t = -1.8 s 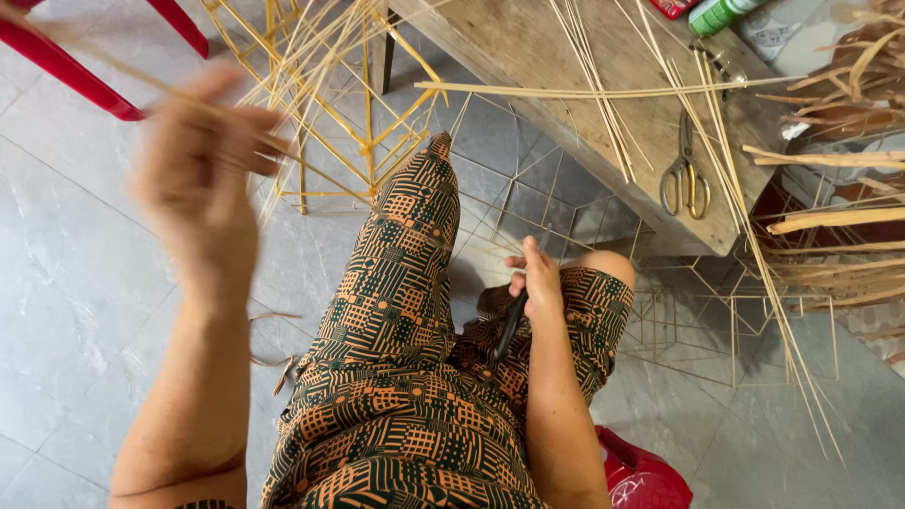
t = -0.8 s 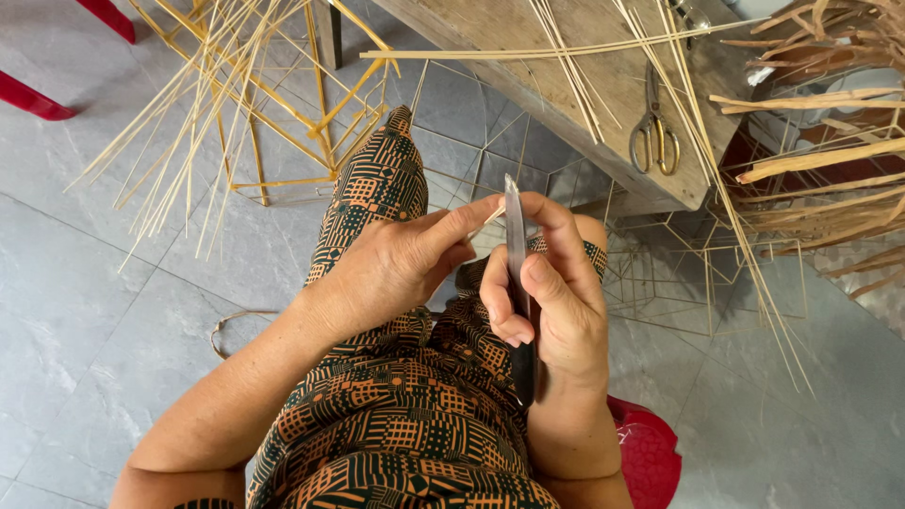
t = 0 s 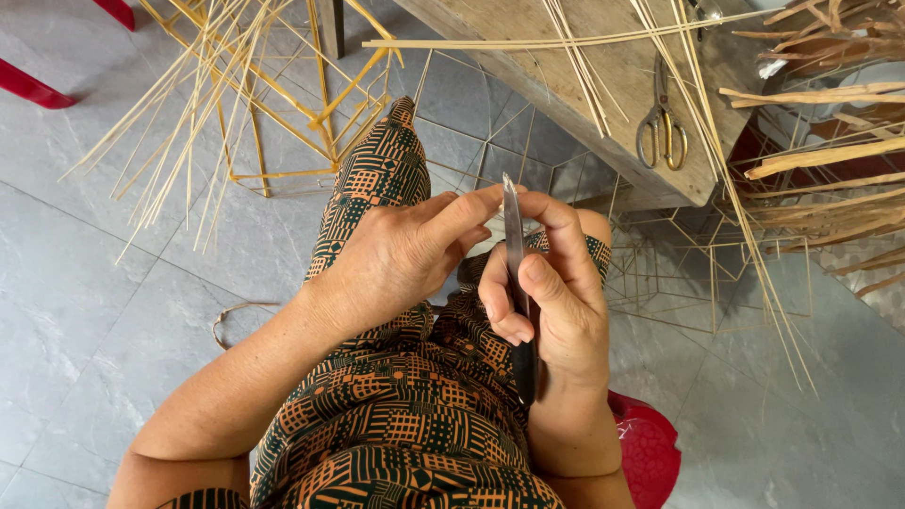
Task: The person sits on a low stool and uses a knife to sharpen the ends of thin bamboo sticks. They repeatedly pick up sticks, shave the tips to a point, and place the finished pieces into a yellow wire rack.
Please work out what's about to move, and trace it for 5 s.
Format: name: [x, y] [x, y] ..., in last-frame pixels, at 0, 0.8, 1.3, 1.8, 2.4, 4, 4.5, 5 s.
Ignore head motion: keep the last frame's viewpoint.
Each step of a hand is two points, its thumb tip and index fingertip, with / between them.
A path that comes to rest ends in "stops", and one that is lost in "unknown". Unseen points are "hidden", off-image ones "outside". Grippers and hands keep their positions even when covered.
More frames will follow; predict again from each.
black-handled knife: [519, 290] [510, 284] [509, 285] [482, 292] [509, 277] [491, 282] [504, 281] [521, 282]
thin bamboo stick: [495, 212] [490, 204] [493, 200] [483, 162] [500, 152] [459, 110] [317, 57] [191, 11]
left hand: [474, 238]/[498, 192] [481, 221]/[491, 187] [488, 213]/[486, 192] [503, 93]/[473, 106] [498, 170]/[496, 161] [452, 23]/[446, 49] unknown
right hand: [542, 257]/[514, 194] [527, 245]/[508, 188] [518, 239]/[498, 192] [468, 231]/[453, 206] [496, 207]/[484, 190] [474, 217]/[464, 200] [498, 225]/[484, 209] [526, 225]/[518, 210]

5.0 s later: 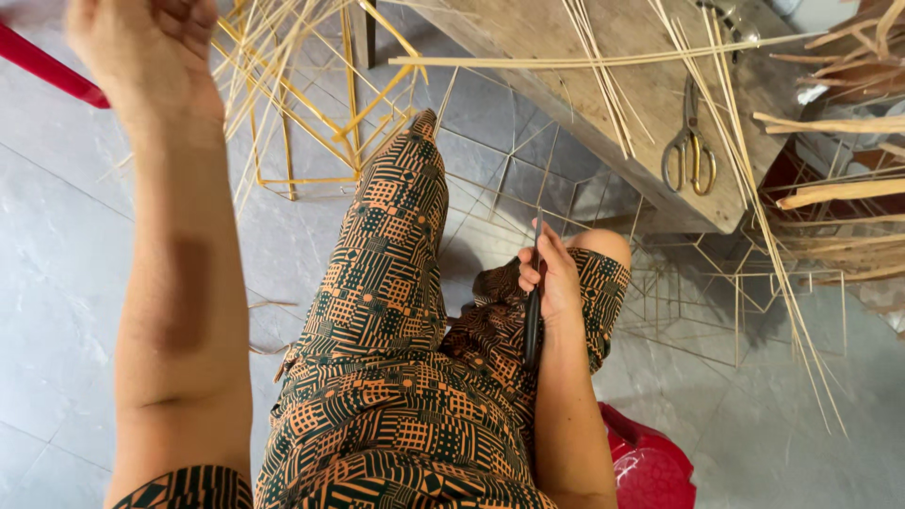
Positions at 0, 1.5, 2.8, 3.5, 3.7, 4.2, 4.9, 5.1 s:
black-handled knife: [534, 294] [516, 294] [670, 331] [646, 354] [660, 328] [613, 208] [590, 297] [596, 274]
thin bamboo stick: [601, 62] [601, 62] [615, 75] [652, 42] [654, 45] [656, 58] [633, 28] [616, 32]
thin bamboo stick: [611, 61] [611, 61] [622, 74] [658, 42] [660, 44] [663, 58] [639, 27] [619, 38]
left hand: outside [338, 90]/[340, 82] [511, 106]/[511, 73] [521, 74]/[511, 70] [519, 72]/[509, 68] [505, 75]/[503, 65] [501, 51]/[502, 48] [499, 54]/[499, 48]
right hand: [542, 237]/[534, 222] [525, 234]/[515, 223] [664, 295]/[658, 298] [625, 320]/[630, 325] [635, 284]/[641, 286] [612, 193]/[615, 195] [591, 257]/[589, 257] [600, 233]/[599, 235]

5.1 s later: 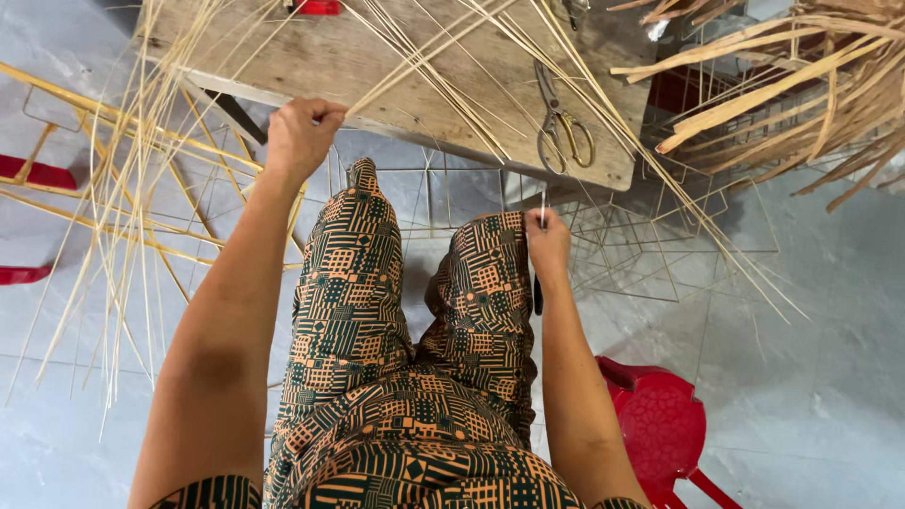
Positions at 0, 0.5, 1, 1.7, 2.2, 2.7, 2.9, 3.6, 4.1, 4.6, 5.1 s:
black-handled knife: [540, 254] [542, 255] [510, 246] [490, 236] [490, 233] [488, 233] [483, 233] [482, 228] [480, 227] [485, 228] [464, 247]
thin bamboo stick: [403, 68] [415, 72] [451, 73] [371, 65] [362, 69] [358, 64] [354, 70] [351, 71] [343, 77] [264, 124] outside
thin bamboo stick: [410, 71] [419, 69] [456, 65] [372, 60] [367, 63] [360, 62] [355, 68] [351, 69] [353, 92] [333, 115] [333, 115]
left hand: [343, 112]/[342, 106] [352, 121]/[343, 120] [387, 149]/[371, 138] [334, 91]/[337, 91] [301, 108]/[303, 102] [301, 105]/[299, 104] [302, 103]/[299, 105] [301, 108]/[296, 110] [300, 107]/[294, 109] [293, 123]/[291, 124] [58, 277]/[66, 275]
right hand: [527, 216]/[528, 218] [523, 223]/[519, 217] [490, 234]/[486, 228] [475, 227]/[475, 225] [474, 225]/[474, 223] [473, 223]/[476, 221] [472, 225]/[473, 219] [471, 222]/[472, 215] [471, 220]/[472, 214] [472, 222]/[473, 215] [436, 245]/[427, 237]

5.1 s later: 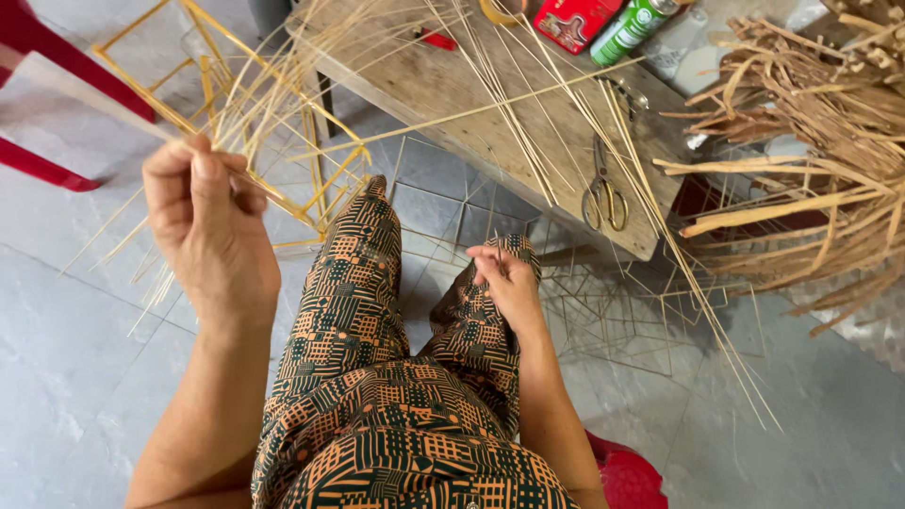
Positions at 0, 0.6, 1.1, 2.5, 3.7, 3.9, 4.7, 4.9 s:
black-handled knife: [503, 271] [481, 275] [461, 297] [481, 306] [476, 309] [477, 308] [475, 303] [470, 296]
thin bamboo stick: [156, 130] [277, 305] [443, 259] [344, 374] [328, 387] [328, 388] [331, 383] [334, 383]
left hand: [216, 162]/[220, 163] [345, 316]/[360, 318] [423, 296]/[421, 251] [430, 283]/[446, 247] [437, 272]/[456, 235] [435, 273]/[455, 237] [431, 271]/[452, 243] [434, 268]/[444, 240]
right hand: [480, 261]/[472, 253] [473, 241]/[451, 241] [437, 268]/[425, 277] [504, 293]/[475, 232] [499, 297]/[479, 236] [499, 296]/[477, 237] [497, 285]/[472, 237] [488, 279]/[467, 231]

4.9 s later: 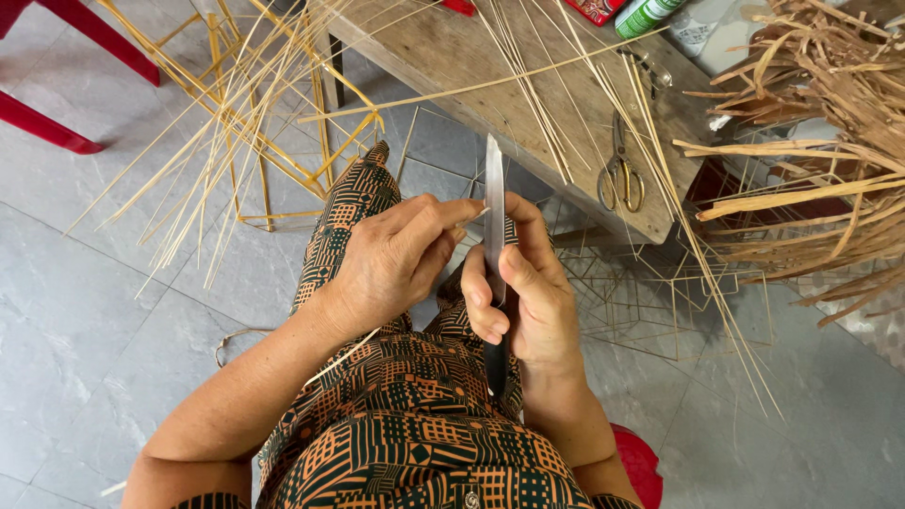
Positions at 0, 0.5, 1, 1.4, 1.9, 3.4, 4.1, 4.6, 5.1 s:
black-handled knife: [495, 266] [513, 254] [470, 265] [465, 298] [456, 265] [412, 304] [435, 299] [440, 300] [458, 292]
thin bamboo stick: [353, 346] [347, 336] [335, 305] [525, 135] [545, 162] hidden hidden outside outside
left hand: [458, 236]/[472, 206] [457, 254]/[469, 228] [439, 208]/[430, 142] [518, 154]/[498, 148] [506, 130]/[476, 86] unknown
right hand: [517, 248]/[495, 199] [535, 234]/[516, 188] [481, 235]/[461, 208] [455, 238]/[437, 207] [443, 231]/[430, 221] [394, 278]/[380, 272] [424, 269]/[410, 263] [428, 271]/[416, 265] [452, 252]/[430, 247]

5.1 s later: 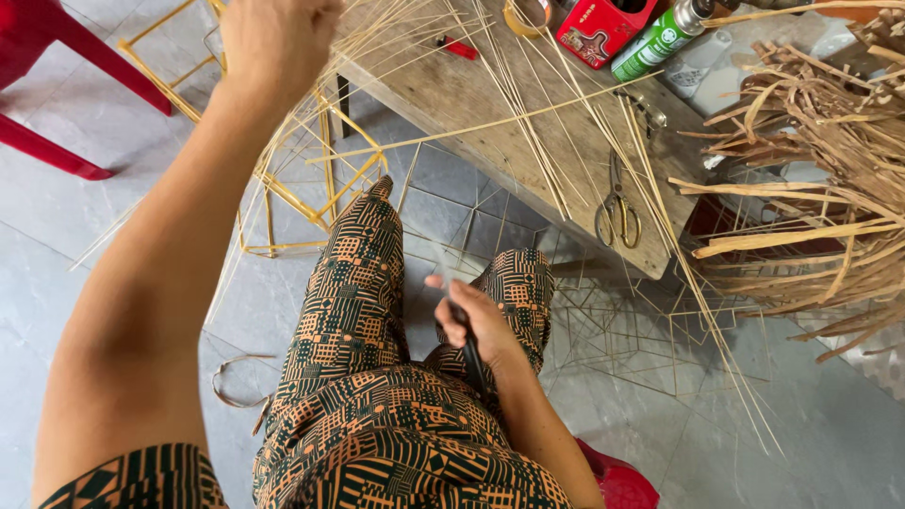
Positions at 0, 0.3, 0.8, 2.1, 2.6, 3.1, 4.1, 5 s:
black-handled knife: [462, 325] [531, 272] [476, 284] [511, 302] [504, 302] [504, 302] [506, 293] [501, 290]
thin bamboo stick: [328, 35] [459, 224] [411, 309] [370, 357] [368, 362] [498, 236] [500, 230] [482, 240]
left hand: [338, 28]/[329, 36] [403, 254]/[399, 251] [402, 261]/[409, 244] [485, 244]/[496, 230] [484, 248]/[494, 230] [482, 245]/[495, 227] [486, 249]/[494, 226] [471, 251]/[476, 243]
right hand: [457, 285]/[435, 280] [537, 248]/[517, 222] [460, 272]/[444, 272] [537, 283]/[517, 228] [529, 284]/[513, 232] [529, 285]/[513, 230] [531, 273]/[516, 226] [525, 264]/[497, 228]

